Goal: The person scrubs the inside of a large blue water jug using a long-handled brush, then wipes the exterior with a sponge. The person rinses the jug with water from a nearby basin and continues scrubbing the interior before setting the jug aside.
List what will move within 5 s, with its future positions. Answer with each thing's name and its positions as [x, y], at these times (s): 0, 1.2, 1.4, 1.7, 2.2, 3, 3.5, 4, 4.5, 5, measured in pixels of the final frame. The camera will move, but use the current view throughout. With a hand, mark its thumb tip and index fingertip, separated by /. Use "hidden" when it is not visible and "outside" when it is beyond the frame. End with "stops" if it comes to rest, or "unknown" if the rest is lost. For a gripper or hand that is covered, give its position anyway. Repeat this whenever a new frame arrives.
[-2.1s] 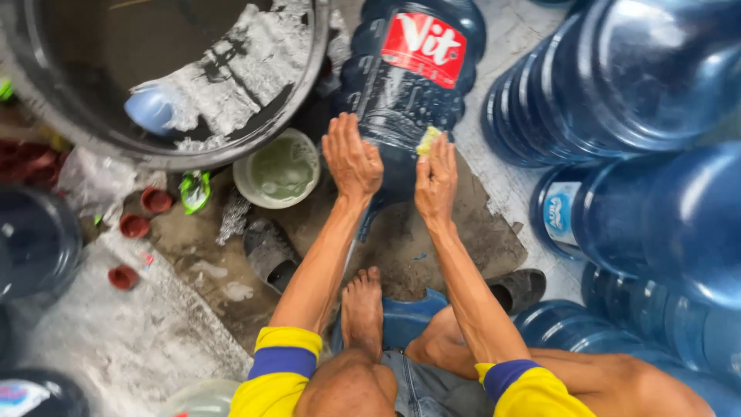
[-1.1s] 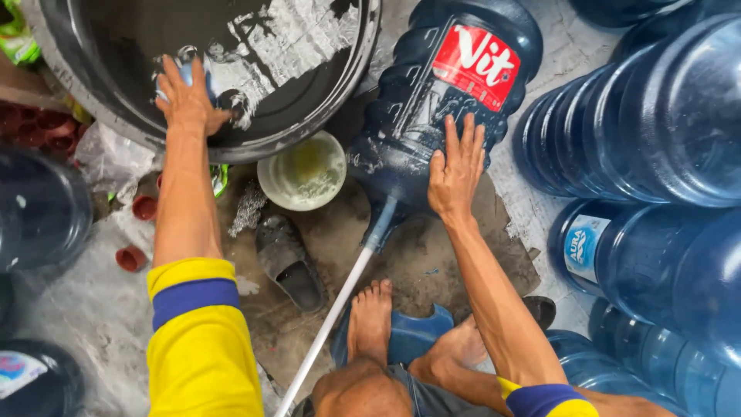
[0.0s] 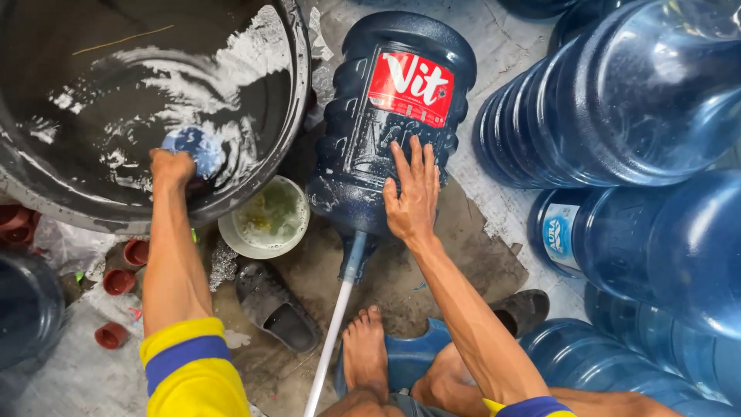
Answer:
blue water jug with red Vit label: [391, 125] [392, 138] [396, 130] [391, 134] [386, 137] [402, 156] [399, 152] [399, 162] [413, 169] [415, 162]
long white-handled brush: [347, 285] [347, 285] [347, 285] [347, 285] [347, 285] [335, 283] [333, 283] [344, 262] [358, 270] [347, 282]
light blue plastic cup: [195, 151] [376, 124] [373, 145] [198, 125] [145, 172] stops
left hand: [192, 158]/[165, 151] [364, 141]/[337, 103] [348, 155]/[330, 118] [227, 147]/[167, 131] [322, 274]/[303, 256] [348, 314]/[323, 307] [341, 350]/[331, 346] [341, 368]/[335, 376] [358, 368]/[350, 372] [341, 380]/[334, 370]
right hand: [390, 183]/[393, 145] [368, 167]/[368, 146] [389, 144]/[427, 117] [437, 196]/[443, 184] [335, 260]/[369, 256] [344, 281]/[335, 270] [341, 276]/[336, 263] [350, 273]/[345, 262] [370, 291]/[355, 270] [362, 285]/[345, 266]

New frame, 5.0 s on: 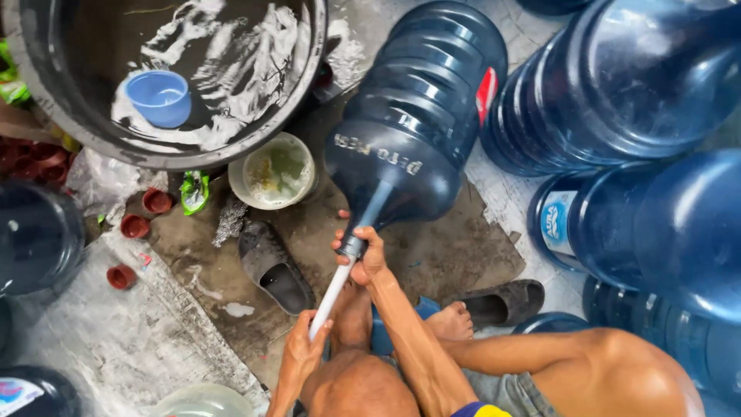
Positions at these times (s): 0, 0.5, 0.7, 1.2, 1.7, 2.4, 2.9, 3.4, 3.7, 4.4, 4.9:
blue water jug with red Vit label: [415, 119] [407, 112] [408, 110] [407, 116] [408, 119] [408, 116] [418, 111] [415, 109] [407, 115] [420, 113] [399, 98]
long white-handled brush: [348, 259] [341, 243] [335, 242] [342, 243] [342, 246] [333, 236] [345, 238] [339, 236] [338, 244] [320, 247] [330, 240]
left hand: [328, 323]/[322, 316] [338, 298]/[328, 278] [331, 318]/[321, 306] [326, 312]/[321, 297] [345, 252]/[349, 274] [330, 295]/[317, 294] [330, 276]/[349, 298] [331, 291]/[306, 302] [337, 279]/[327, 301] [277, 396]/[279, 384] outside
right hand: [355, 231]/[342, 215] [340, 220]/[337, 211] [339, 212]/[337, 212] [341, 212]/[336, 219] [339, 212]/[334, 221] [339, 207]/[332, 217] [346, 208]/[338, 217] [346, 204]/[341, 212] [338, 206]/[335, 213] [351, 181]/[346, 191] [364, 148]/[348, 160]

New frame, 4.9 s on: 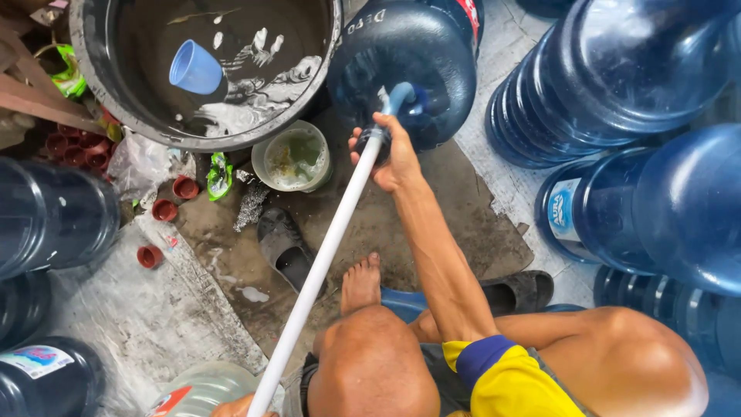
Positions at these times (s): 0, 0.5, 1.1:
blue water jug with red Vit label: [405, 70] [420, 54] [408, 65]
long white-handled brush: [343, 214] [366, 203] [386, 173]
left hand: [278, 388]/[281, 382] [302, 356]/[294, 352] [398, 178]/[394, 207]
right hand: [374, 114]/[360, 129] [413, 66]/[400, 84] [413, 110]/[394, 118]

